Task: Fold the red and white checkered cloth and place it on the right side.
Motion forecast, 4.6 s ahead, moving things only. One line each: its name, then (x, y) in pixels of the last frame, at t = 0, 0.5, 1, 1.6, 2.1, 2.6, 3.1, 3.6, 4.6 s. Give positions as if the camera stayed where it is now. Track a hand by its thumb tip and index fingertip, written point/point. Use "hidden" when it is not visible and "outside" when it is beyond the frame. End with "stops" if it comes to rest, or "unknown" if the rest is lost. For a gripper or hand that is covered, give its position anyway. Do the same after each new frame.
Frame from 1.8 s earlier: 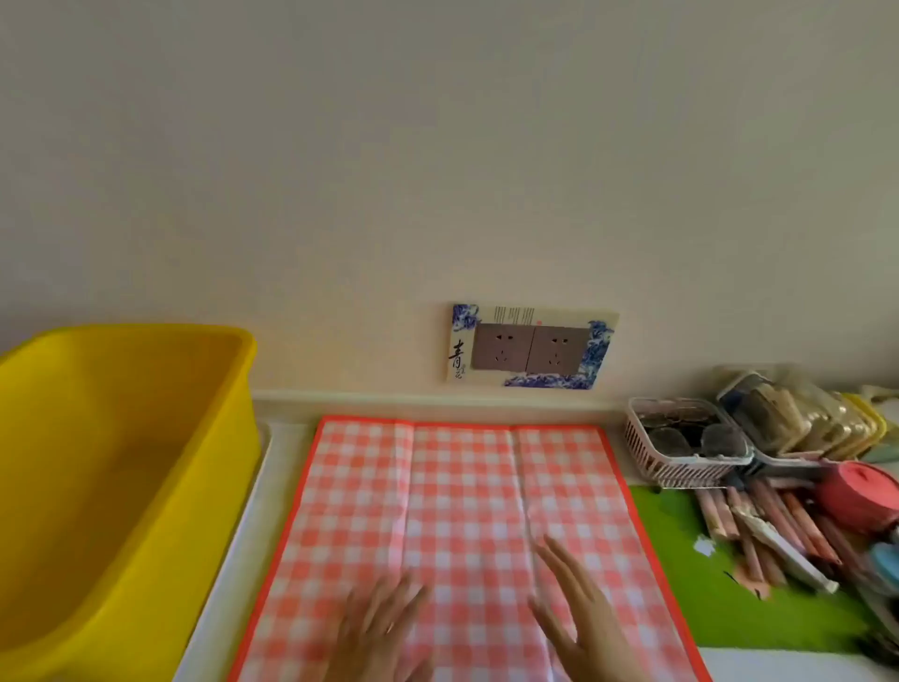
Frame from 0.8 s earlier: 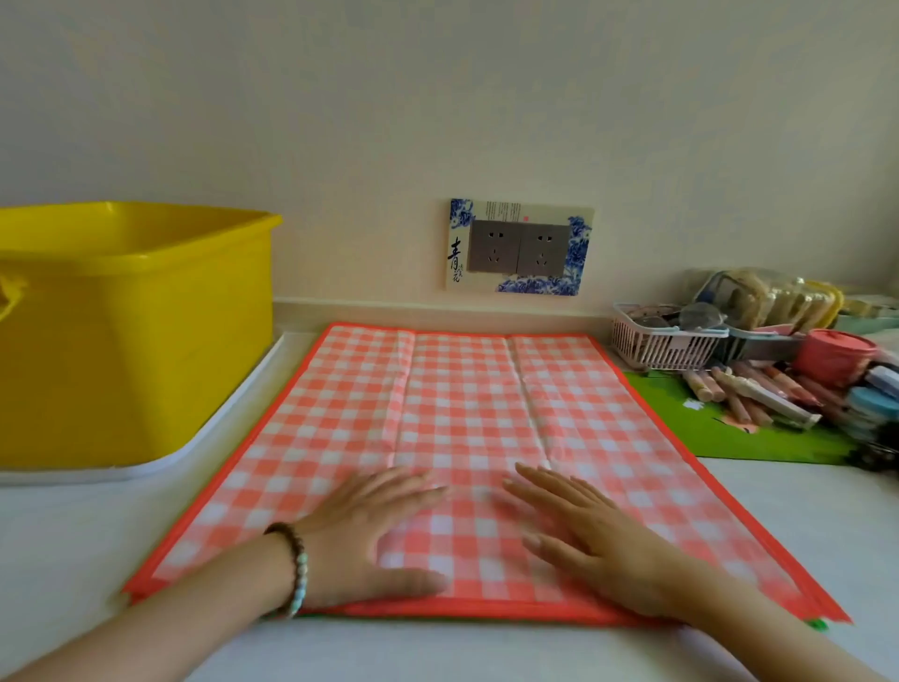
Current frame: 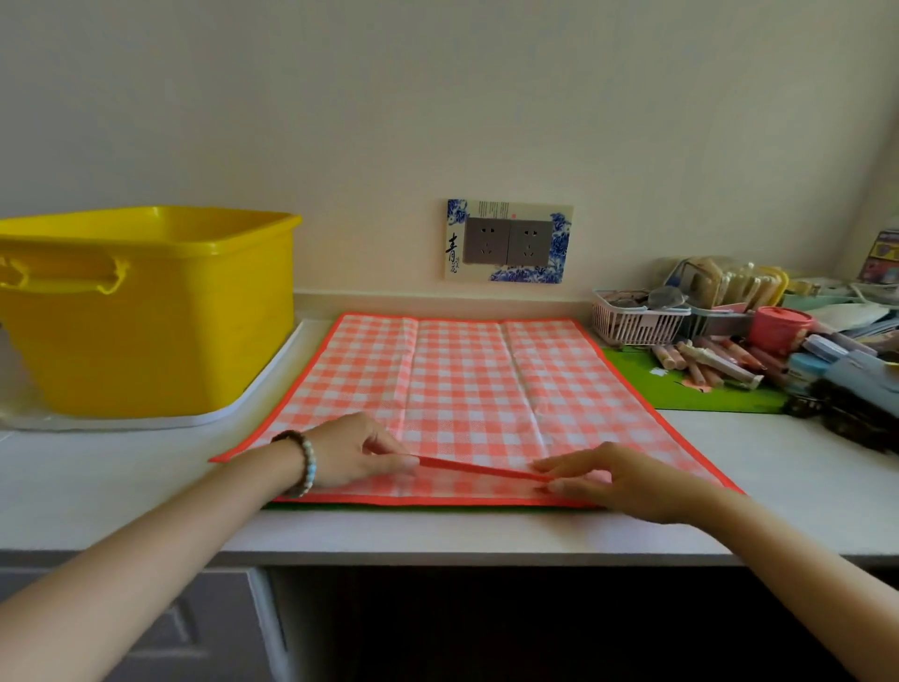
red and white checkered cloth: (464, 394) (490, 375) (472, 392) (462, 380) (465, 374) (465, 374) (465, 374) (465, 374) (467, 383)
left hand: (425, 463)/(423, 479) (438, 338)/(422, 351) (443, 356)/(441, 319) (447, 410)/(448, 382) (446, 412)/(447, 382) (452, 423)/(450, 386) (444, 429)/(447, 390) (382, 422)/(385, 386) (425, 399)/(405, 421)
right hand: (548, 489)/(527, 477) (589, 347)/(586, 352) (524, 348)/(521, 348) (498, 365)/(493, 361) (470, 399)/(460, 377) (588, 394)/(584, 369) (484, 428)/(468, 395) (486, 428)/(470, 394) (550, 413)/(548, 431)

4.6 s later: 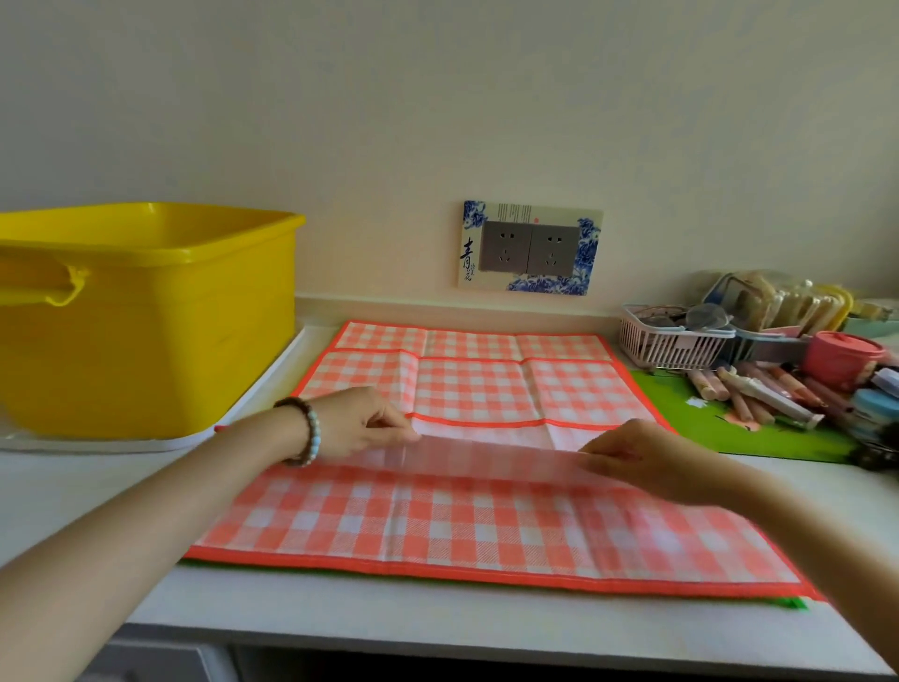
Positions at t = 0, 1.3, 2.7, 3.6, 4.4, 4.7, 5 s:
red and white checkered cloth: (475, 415) (488, 423) (483, 420) (483, 420) (487, 428) (472, 435) (448, 423)
left hand: (423, 437)/(399, 464) (458, 436)/(460, 402) (467, 442)/(460, 401) (379, 432)/(377, 396) (480, 393)/(457, 384) (468, 395)/(458, 395) (444, 369)/(436, 373)
right hand: (571, 461)/(569, 480) (536, 381)/(532, 375) (577, 420)/(575, 396) (483, 441)/(477, 405) (514, 431)/(514, 403) (517, 421)/(515, 400) (523, 403)/(536, 378)

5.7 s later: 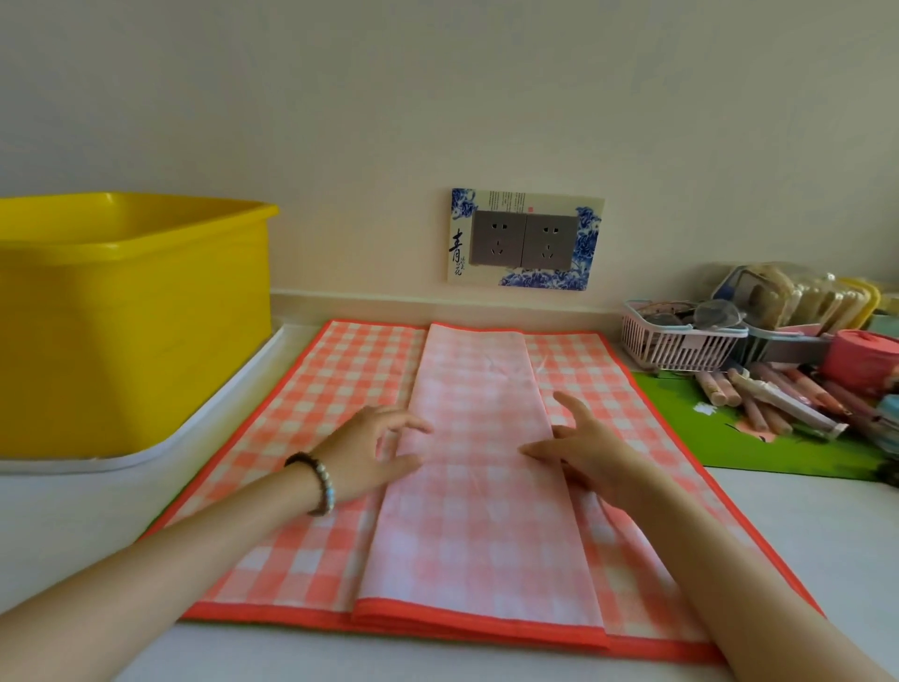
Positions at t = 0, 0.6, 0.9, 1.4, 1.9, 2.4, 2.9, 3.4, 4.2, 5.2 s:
red and white checkered cloth: (480, 443) (476, 444) (475, 446) (485, 404) (479, 397) (466, 417) (466, 408) (466, 408) (465, 408) (469, 500)
left hand: (438, 461)/(436, 427) (385, 603)/(422, 466) (390, 599)/(418, 465) (376, 453)/(402, 440) (423, 438)/(405, 409) (424, 459)/(434, 409) (445, 454)/(444, 414) (439, 466)/(423, 415) (460, 496)/(431, 422) (366, 498)/(463, 483)
right hand: (519, 447)/(548, 391) (573, 511)/(531, 448) (555, 496)/(511, 482) (541, 444)/(538, 458) (524, 420)/(550, 408) (522, 442)/(541, 420) (454, 454)/(448, 418) (526, 465)/(530, 419) (536, 471)/(513, 452) (539, 562)/(497, 506)

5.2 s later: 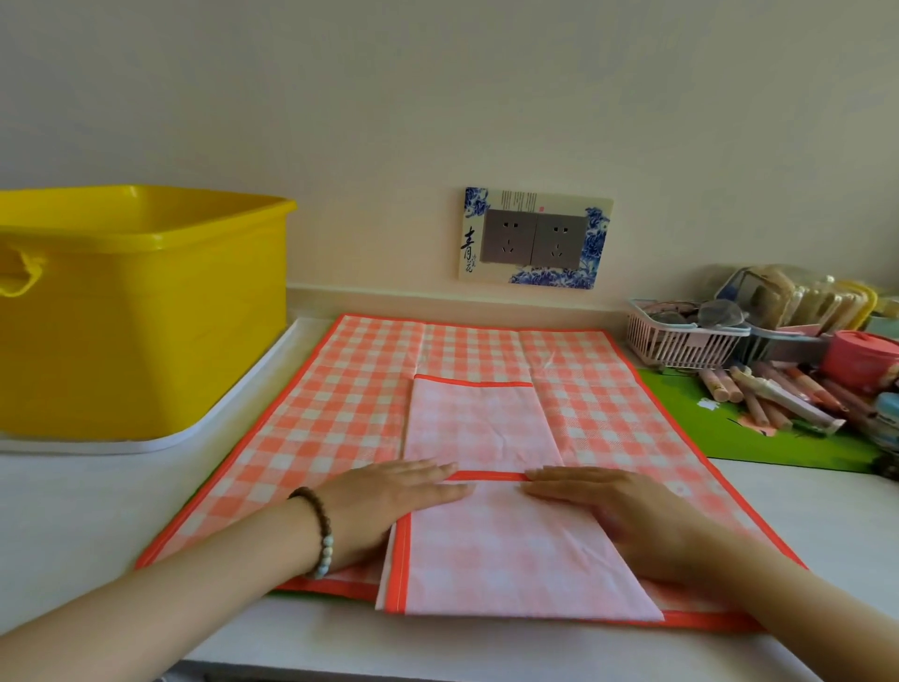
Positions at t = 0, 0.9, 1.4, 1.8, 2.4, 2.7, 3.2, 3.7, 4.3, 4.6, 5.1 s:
red and white checkered cloth: (489, 485) (484, 420) (483, 423) (482, 423) (482, 423) (482, 423) (482, 423) (482, 423) (486, 402) (577, 367) (820, 425)
left hand: (389, 483)/(482, 469) (427, 440)/(404, 422) (447, 415)/(446, 390) (449, 416)/(437, 387) (451, 391)/(449, 366) (452, 397)/(448, 370) (451, 396)/(445, 369) (443, 419)/(412, 384) (449, 419)/(412, 383) (502, 366)/(497, 387) (725, 419)/(723, 423)
right hand: (557, 542)/(515, 490) (533, 440)/(560, 420) (531, 413)/(538, 392) (459, 413)/(458, 386) (514, 420)/(523, 390) (474, 385)/(469, 364) (510, 401)/(522, 376) (544, 413)/(555, 410) (513, 395)/(523, 394) (615, 359)/(608, 346) (865, 413)/(872, 418)

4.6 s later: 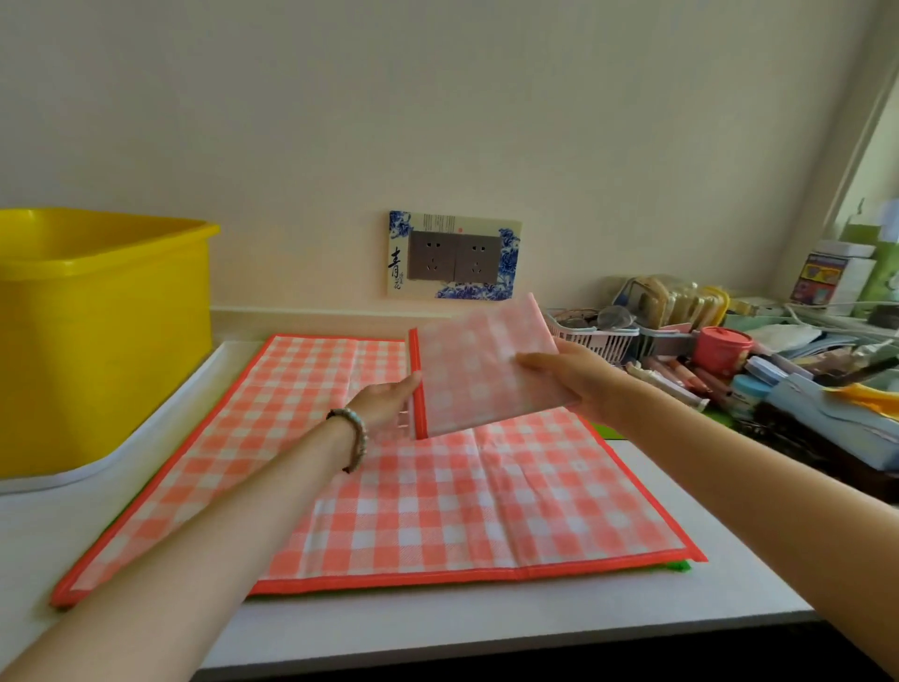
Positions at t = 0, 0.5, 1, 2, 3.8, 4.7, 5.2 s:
red and white checkered cloth: (486, 368) (674, 401) (690, 450) (681, 459) stops
red and white checkered cloth: (393, 450) (393, 450) (393, 450) (393, 450) (413, 419) (402, 408) (401, 406)
left hand: (420, 372)/(419, 392) (607, 403)/(606, 407) (639, 439)/(619, 443) (620, 425)/(601, 421) (350, 383)/(341, 388) (384, 442)/(382, 412) (377, 439)/(378, 408)
right hand: (515, 359)/(510, 348) (706, 389)/(713, 393) (716, 440)/(727, 441) (662, 409)/(660, 409) (469, 389)/(470, 387) (433, 401)/(428, 388) (414, 428)/(410, 405)

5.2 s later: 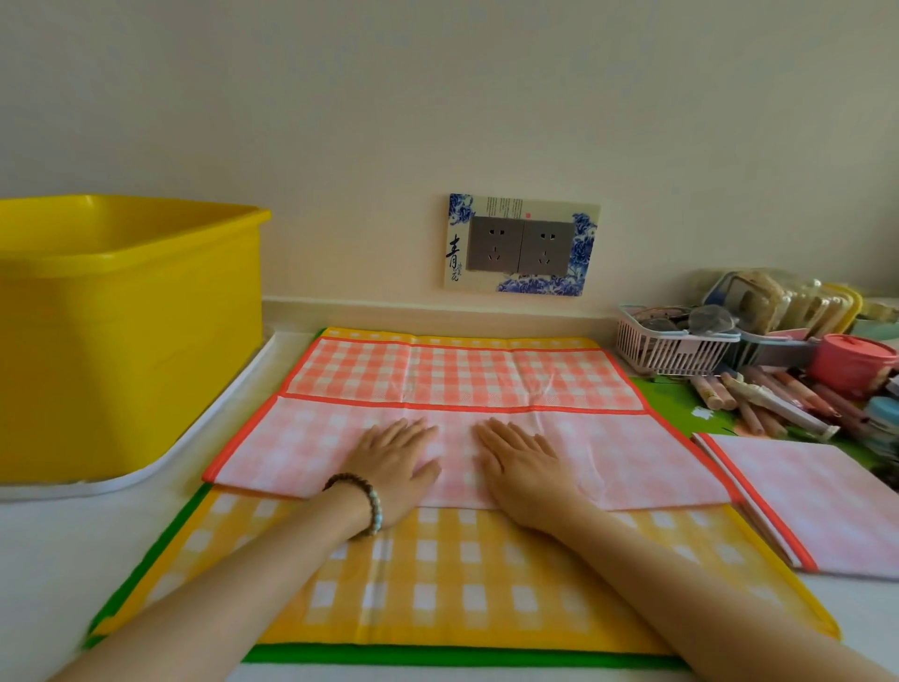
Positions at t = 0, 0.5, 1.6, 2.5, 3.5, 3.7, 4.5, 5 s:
red and white checkered cloth: (466, 416) (466, 416) (466, 416) (469, 421) (488, 458) (487, 428) (466, 438) (462, 437)
left hand: (439, 456)/(439, 419) (464, 466)/(441, 418) (346, 495)/(354, 428) (397, 488)/(408, 461) (396, 404)/(380, 404) (391, 353)/(393, 331) (437, 442)/(434, 410) (428, 443)/(432, 412)
right hand: (480, 446)/(475, 417) (627, 459)/(627, 425) (484, 473)/(466, 433) (504, 512)/(474, 473) (584, 430)/(587, 437) (564, 388)/(574, 390) (520, 392)/(516, 395) (450, 431)/(445, 418)

